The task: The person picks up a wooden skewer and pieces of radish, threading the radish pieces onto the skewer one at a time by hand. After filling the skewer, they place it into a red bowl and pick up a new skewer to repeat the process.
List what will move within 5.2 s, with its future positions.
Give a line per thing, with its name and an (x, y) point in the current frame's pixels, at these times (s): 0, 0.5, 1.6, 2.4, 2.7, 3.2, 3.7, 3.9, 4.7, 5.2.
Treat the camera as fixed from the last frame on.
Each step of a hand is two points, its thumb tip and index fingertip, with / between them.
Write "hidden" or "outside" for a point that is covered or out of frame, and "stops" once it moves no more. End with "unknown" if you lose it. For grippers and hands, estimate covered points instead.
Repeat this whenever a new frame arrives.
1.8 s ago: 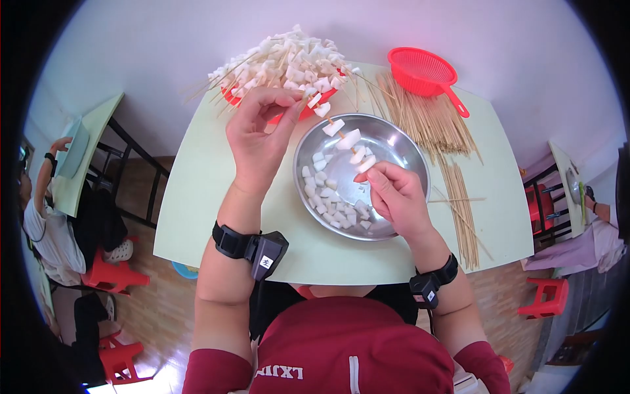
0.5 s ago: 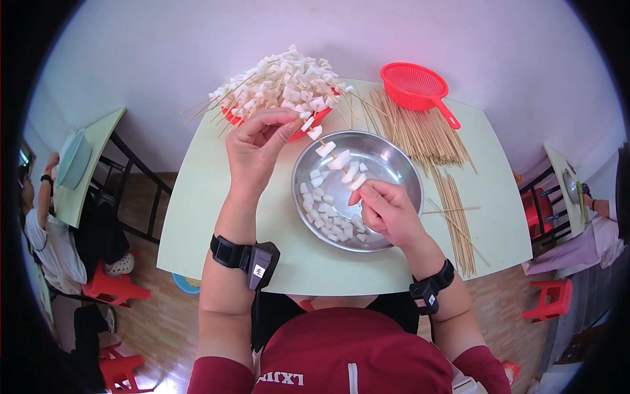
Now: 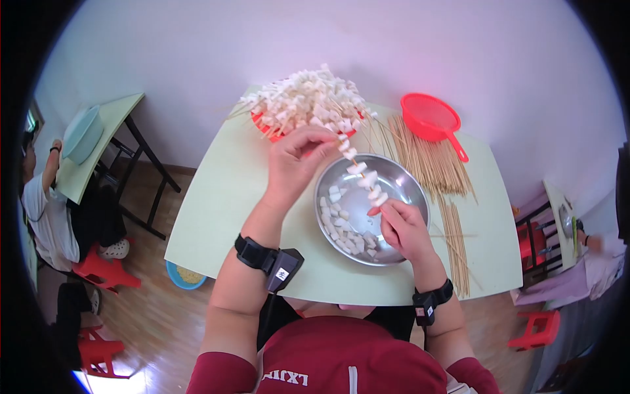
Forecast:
skewer filled with radish pieces: (360, 171) (366, 117) (246, 102) hidden hidden hidden hidden hidden hidden hidden
wooden skewer: (453, 236) (453, 236) (453, 236) (453, 236) (453, 236) (453, 236) (468, 252) (469, 250) (466, 250) (465, 240)
white radish piece: hidden hidden (231, 169) (236, 170) (238, 172) (269, 169) (271, 168) (298, 175) (348, 191) (351, 196)
left hand: (331, 146)/(332, 139) (301, 125)/(302, 117) (241, 152)/(240, 133) (245, 154)/(246, 141) (249, 156)/(250, 140) (270, 166)/(273, 153) (272, 164)/(275, 151) (298, 171)/(303, 159) (346, 195)/(349, 187) (344, 198)/(348, 190)
right hand: (386, 206)/(372, 215) (428, 172)/(418, 176) (259, 97)/(255, 92) (240, 92)/(227, 89) (281, 151)/(259, 144) (461, 270)/(460, 264) (476, 277)/(478, 271) (474, 273)/(475, 267) (471, 264)/(469, 265) (475, 250)/(474, 249)

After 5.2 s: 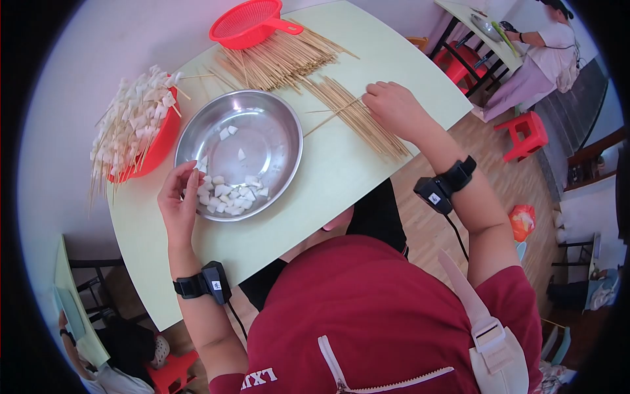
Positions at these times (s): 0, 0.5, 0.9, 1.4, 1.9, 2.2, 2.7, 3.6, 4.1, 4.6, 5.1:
wooden skewer: hidden hidden hidden hidden hidden hidden hidden hidden (344, 124) (326, 123) (328, 129)
wooden skewer: (339, 112) (342, 111) (392, 113) stops
white radish piece: (200, 166) (203, 166) (204, 166) (203, 166) (205, 166) (205, 166) (205, 165) (205, 165) (202, 165) (183, 161) hidden
left hand: (195, 175)/(194, 164) (197, 176)/(196, 166) (198, 176)/(198, 166) (198, 177)/(198, 166) (198, 176)/(199, 167) (199, 176)/(199, 166) (200, 177)/(200, 167) (200, 178)/(201, 168) (198, 176)/(197, 166) (180, 168)/(178, 158) (233, 142)/(236, 133)
right hand: (376, 108)/(374, 108) (360, 105)/(358, 103) (389, 102)/(382, 97) (411, 117)/(410, 112) (407, 123)/(402, 118) (398, 116)/(396, 115) (423, 99)/(423, 96) (416, 120)/(416, 119) (382, 163)/(381, 160) (362, 153)/(360, 152) (364, 157)/(363, 154)

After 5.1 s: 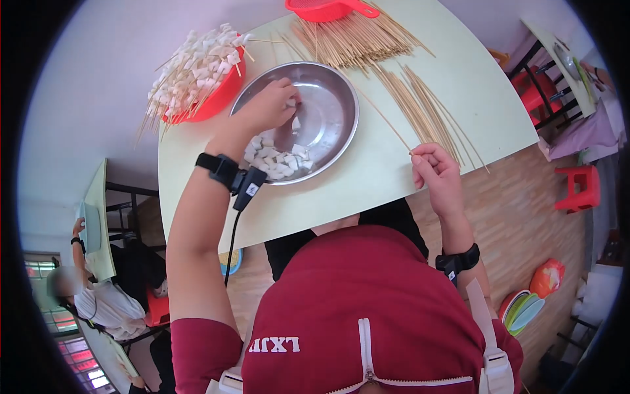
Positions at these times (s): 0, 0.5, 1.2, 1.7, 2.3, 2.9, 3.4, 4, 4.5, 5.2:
wooden skewer: (385, 119) (381, 118) (375, 115) (372, 115) (368, 114) (365, 117) (363, 119) (356, 128) (355, 118) (319, 119)
white radish piece: hidden hidden hidden hidden hidden hidden hidden (279, 136) (270, 119) (254, 105)
left hand: (290, 109)/(295, 101) (299, 145)/(300, 140) (283, 152)/(282, 133) (278, 164)/(288, 146) (266, 135)/(269, 119) (288, 164)/(290, 160) (307, 159)/(307, 162) (274, 137)/(275, 131) (267, 124)/(268, 119) (252, 111)/(255, 97)

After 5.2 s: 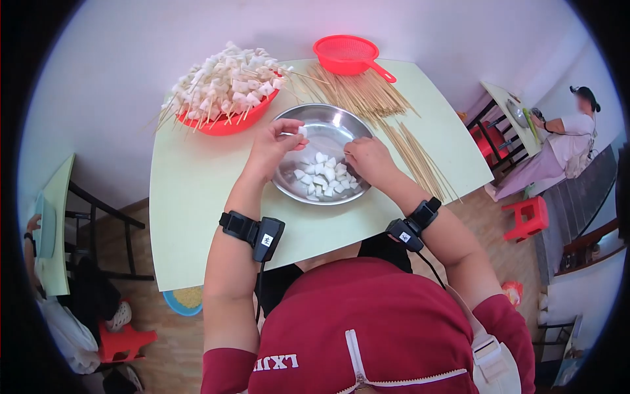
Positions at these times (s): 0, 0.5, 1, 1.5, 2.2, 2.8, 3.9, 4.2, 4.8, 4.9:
wooden skewer: (348, 156) (360, 155) (352, 162) (353, 165) (333, 153) (335, 145) (330, 132) (328, 125) (346, 116) (366, 119)
white radish piece: (302, 131) (301, 126) (312, 122) (312, 123) (309, 120) (322, 131) (329, 131) (340, 142) (358, 145) (378, 151)
left hand: (300, 136)/(302, 125) (301, 132)/(299, 123) (312, 131)/(309, 119) (310, 131)/(309, 122) (306, 128)/(305, 118) (319, 139)/(320, 130) (327, 139)/(326, 130) (337, 148)/(340, 139) (333, 151)/(337, 140) (311, 147)/(314, 139)
right hand: (351, 158)/(351, 153) (355, 155)/(346, 162) (346, 159)/(333, 165) (344, 156)/(336, 160) (333, 153)/(323, 158) (335, 142)/(323, 150) (361, 164)/(353, 174) (354, 158)/(344, 166) (366, 155)/(357, 157) (385, 161)/(376, 163)

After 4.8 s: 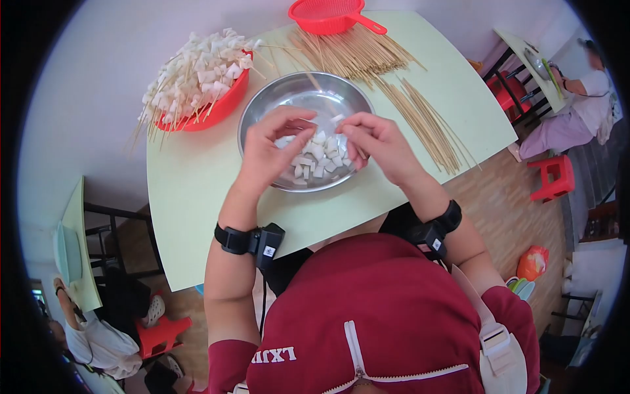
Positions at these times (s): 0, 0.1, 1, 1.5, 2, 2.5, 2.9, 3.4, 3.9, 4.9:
wooden skewer: (317, 87) (345, 84) (342, 143) (339, 145) (337, 147) (335, 142) (336, 139) (340, 140) (350, 137) (346, 134)
white radish piece: (338, 118) (365, 122) (378, 167) (378, 169) (375, 174) (374, 168) (371, 160) (375, 158) (387, 150) (375, 145)
left hand: (308, 131)/(310, 118) (288, 128)/(290, 118) (276, 115)/(274, 107) (273, 115)/(271, 107) (277, 114)/(272, 107) (274, 112)/(269, 106) (272, 113)/(267, 107) (275, 116)/(271, 108) (285, 118)/(279, 110) (288, 116)/(283, 109)
right hand: (349, 131)/(339, 133) (375, 134)/(365, 136) (390, 170)/(381, 173) (388, 173)/(380, 176) (387, 177)/(376, 184) (384, 170)/(372, 174) (383, 163)/(374, 163) (389, 152)/(386, 150) (318, 130)/(320, 120) (298, 117)/(302, 116)

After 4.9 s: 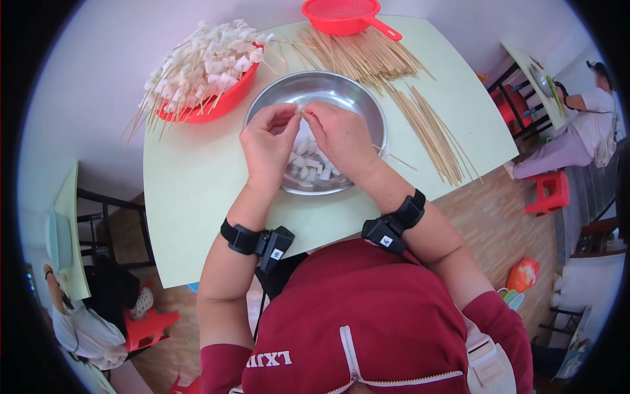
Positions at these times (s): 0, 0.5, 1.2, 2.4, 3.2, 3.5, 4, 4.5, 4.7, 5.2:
wooden skewer: (356, 139) (341, 134) (320, 123) (383, 127) (351, 138) (345, 137) stops
white radish piece: (385, 152) (374, 152) (348, 139) (411, 150) (395, 162) (388, 162) (382, 167) stops
white radish piece: (299, 111) (290, 106) (303, 110) (401, 144) (384, 157) (378, 157) (373, 161) stops
white radish piece: hidden hidden hidden (317, 133) (286, 91) (277, 95) (280, 98) stops
left hand: (298, 115)/(293, 107) (291, 113)/(285, 105) (302, 119)/(298, 109) (318, 142)/(318, 128) (284, 99)/(279, 89) (277, 105)/(271, 96) (280, 108)/(274, 102) stops
right hand: (309, 118)/(313, 116) (398, 157)/(397, 147) (372, 159)/(366, 158) (427, 169)/(418, 170) (412, 178)/(404, 180) (404, 178)/(396, 180) (402, 182)/(395, 185) (401, 180)/(395, 184) (400, 177)/(394, 182) (398, 174)/(392, 180)

